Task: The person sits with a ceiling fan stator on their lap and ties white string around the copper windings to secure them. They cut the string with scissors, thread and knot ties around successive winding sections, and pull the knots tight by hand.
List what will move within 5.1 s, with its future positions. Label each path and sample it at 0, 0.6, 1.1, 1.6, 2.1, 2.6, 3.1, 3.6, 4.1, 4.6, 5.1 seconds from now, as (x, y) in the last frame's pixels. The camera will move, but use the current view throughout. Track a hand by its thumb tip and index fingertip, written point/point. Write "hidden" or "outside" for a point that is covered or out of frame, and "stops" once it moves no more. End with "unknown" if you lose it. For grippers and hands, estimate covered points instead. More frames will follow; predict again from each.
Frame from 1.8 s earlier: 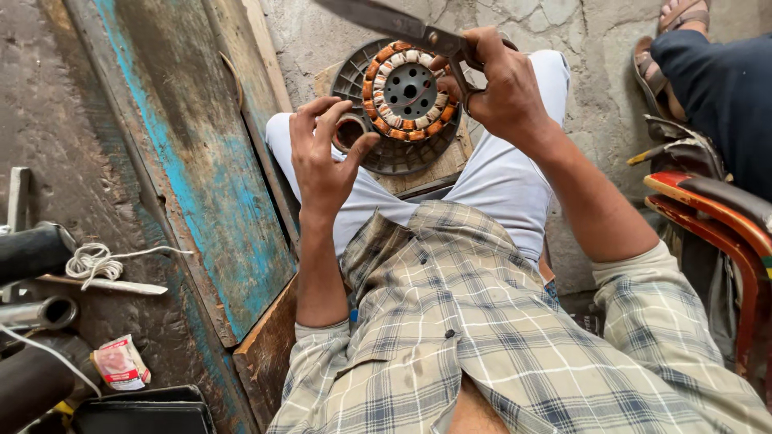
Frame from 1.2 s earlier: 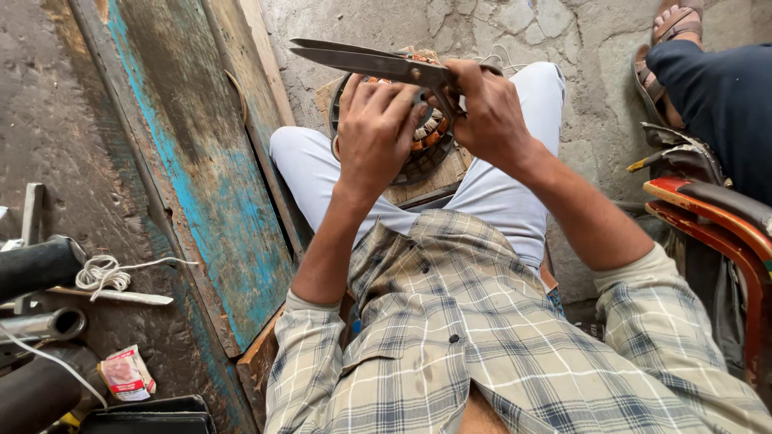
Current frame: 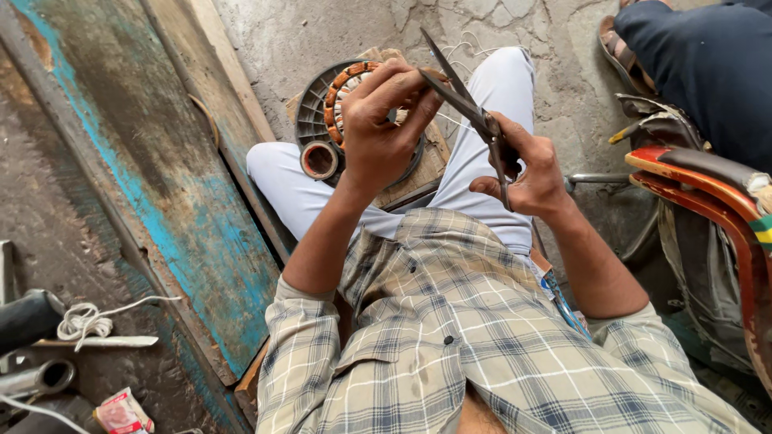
large metal scissors: (484, 124) (500, 96) (241, 36) hidden hidden hidden hidden hidden hidden hidden hidden
long loose white string: (456, 121) (456, 121) (456, 121) (456, 121) (456, 121) (495, 141) (497, 132) (494, 127) (478, 133) (474, 140) (447, 147)
left hand: (442, 91)/(445, 74) (419, 93)/(420, 80) (343, 141)/(338, 123) (298, 167)/(296, 156) (372, 184)/(369, 176) (424, 198)/(422, 191) (461, 198)/(463, 194) (492, 193)/(498, 186) (463, 174)/(473, 171) (443, 169)/(455, 165) (439, 165)/(451, 162)
right hand: (468, 188)/(486, 113) (483, 159)/(498, 98) (286, 92)/(235, 34) unknown

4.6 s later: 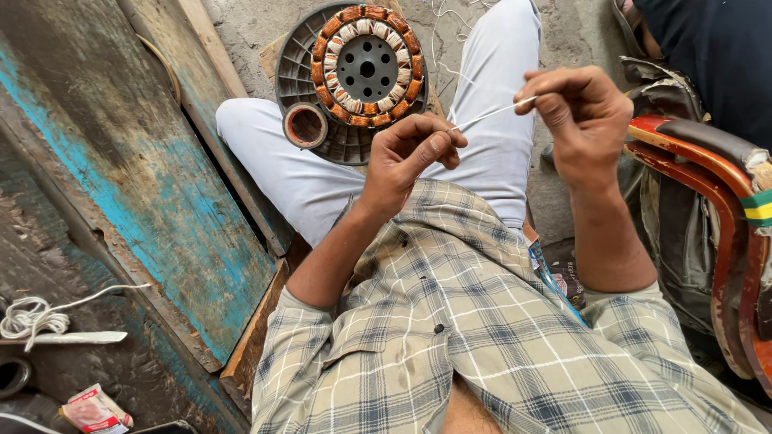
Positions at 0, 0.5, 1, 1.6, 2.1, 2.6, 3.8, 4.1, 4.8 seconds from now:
long loose white string: (489, 115) (452, 120) (439, 110) (467, 102) (388, 122) (431, 116) (420, 118) stops
thin copper wire piece: hidden hidden (376, 180) (359, 161) (386, 149) hidden (417, 116) (419, 115) hidden
left hand: (440, 140)/(452, 136) (436, 136)/(449, 132) (389, 114)/(402, 109) (356, 90)/(371, 81) (369, 73)/(380, 64) (365, 87)/(339, 66) (413, 126)/(406, 115) (413, 119)/(405, 109) (416, 124)/(409, 109)
right hand: (536, 96)/(539, 87) (463, 140)/(451, 113) (478, 101)/(478, 98) (488, 73)/(495, 69) (388, 156)/(390, 139) (442, 112)/(434, 109) (438, 114)/(429, 101) (443, 114)/(429, 108) (428, 122)/(424, 109)

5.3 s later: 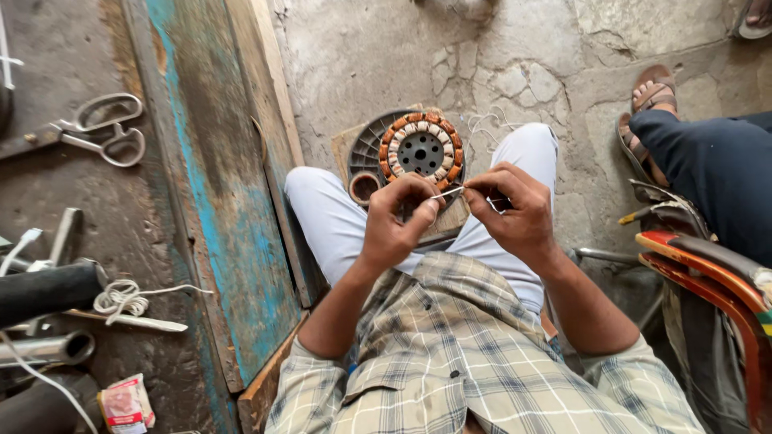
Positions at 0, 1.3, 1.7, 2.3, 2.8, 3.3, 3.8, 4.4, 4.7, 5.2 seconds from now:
long loose white string: (449, 193) (443, 206) (445, 214) (440, 214) (436, 218) (435, 206) (448, 204) (439, 211) (432, 216) (426, 199)
left hand: (430, 203)/(429, 198) (424, 208)/(429, 212) (438, 217)/(444, 218) (422, 225)/(427, 223) (417, 213)/(425, 205) (436, 226)/(434, 217) (441, 225)/(444, 199) (426, 215)/(430, 212) (416, 228)/(419, 235) (342, 183)/(358, 200)
right hand: (470, 190)/(473, 182) (457, 224)/(463, 212) (456, 223)/(446, 203) (454, 210)/(451, 205) (451, 228)/(446, 214) (446, 215)/(449, 204) (448, 214)/(457, 204) (438, 216)/(442, 200) (444, 209)/(452, 198) (473, 194)/(476, 196)

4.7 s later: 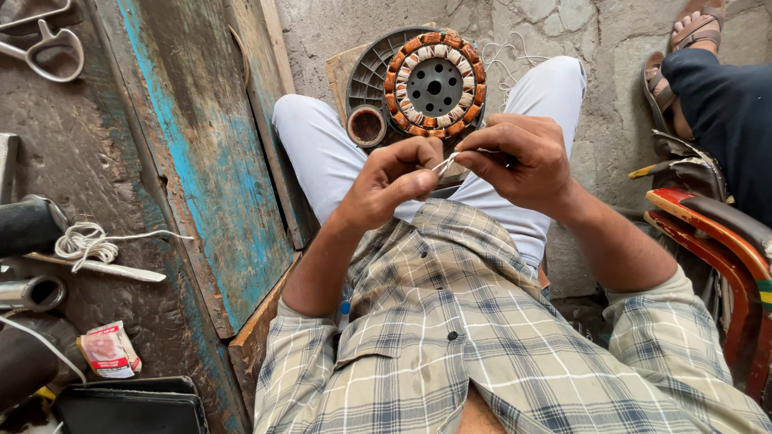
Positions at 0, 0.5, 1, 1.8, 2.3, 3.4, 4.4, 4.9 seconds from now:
long loose white string: (444, 164) (439, 144) (428, 173) (469, 193) (463, 188) (491, 113) (498, 91) (494, 102)
thin copper wire piece: hidden (360, 137) (379, 147) (426, 160) (405, 142) (405, 142) (415, 139) (420, 146)
left hand: (425, 178)/(427, 185) (341, 118)/(360, 141) (363, 135)/(379, 148) (388, 158)/(403, 132) (394, 145)/(409, 134) (381, 128)/(390, 121) (344, 134)/(354, 123) (360, 143)/(368, 133)
right hand: (458, 157)/(469, 143) (492, 141)/(495, 142) (467, 191)/(455, 194) (460, 204)/(448, 213) (451, 196)/(445, 211) (432, 166)/(422, 163) (464, 150)/(461, 140) (468, 156)/(462, 145)

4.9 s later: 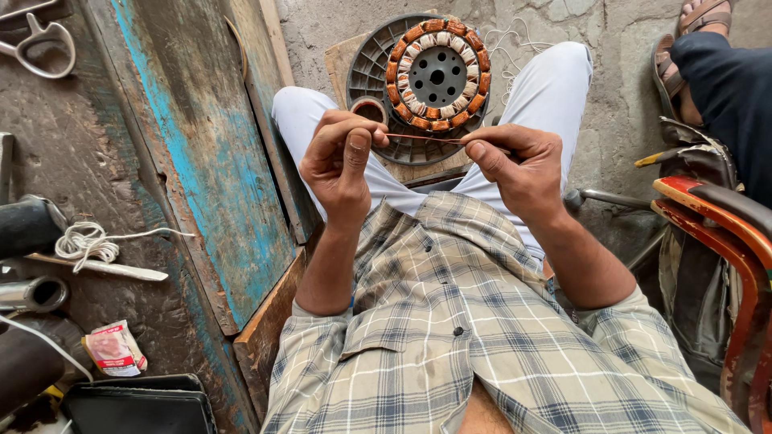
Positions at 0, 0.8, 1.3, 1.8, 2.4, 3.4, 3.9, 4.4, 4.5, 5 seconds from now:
small tape roll with red core: (369, 113) (369, 113) (369, 113) (369, 113) (369, 113) (363, 115) outside hidden hidden hidden
long loose white string: (501, 90) (487, 132) (501, 89) (496, 129) (491, 126) (506, 127) (503, 93) (501, 124) (503, 126) (504, 100)
thin copper wire piece: (425, 137) (426, 161) (429, 161) (425, 150) (432, 142) (502, 120) (498, 125) (461, 146) (458, 139) (469, 124)
left hand: (363, 135)/(371, 125) (367, 148)/(371, 137) (383, 151)/(380, 137) (375, 141)/(372, 136) (378, 145)/(374, 137) (375, 140)/(360, 112) (2, 52)/outside (426, 144)/(429, 130) (423, 131)/(422, 115) (441, 137)/(430, 126)
right hand: (474, 147)/(468, 135) (465, 165)/(466, 170) (470, 169)/(461, 162) (468, 157)/(470, 144) (486, 145)/(487, 146) (531, 127)/(535, 124) (520, 127)/(525, 121) (497, 150)/(505, 142) (500, 144)/(508, 136) (507, 126)/(520, 120)

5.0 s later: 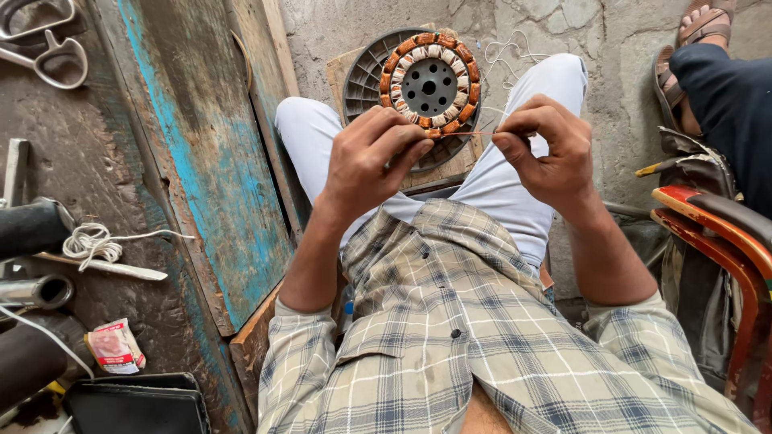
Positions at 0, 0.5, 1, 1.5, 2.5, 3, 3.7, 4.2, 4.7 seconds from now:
copper-wound fan stator: (429, 86) (432, 86) (404, 109) (412, 110) (402, 106) stops
long loose white string: (492, 111) (508, 128) (504, 76) (503, 67) hidden hidden (503, 117) (492, 123) (482, 135)
thin copper wire piece: (458, 134) (532, 137) (492, 135) (451, 132) hidden hidden (480, 164) (435, 170) (441, 171)
left hand: (431, 146)/(421, 135) (453, 135)/(454, 46) (325, 98)/(393, 74) (355, 88)/(374, 74) (633, 118)/(729, 127) (665, 113)/(733, 112) (466, 183)/(475, 168) (437, 188)/(439, 173) (426, 182)/(433, 165)
right hand: (496, 136)/(508, 130) (583, 149)/(576, 150) (509, 149)/(502, 144) (480, 141)/(478, 136) unknown

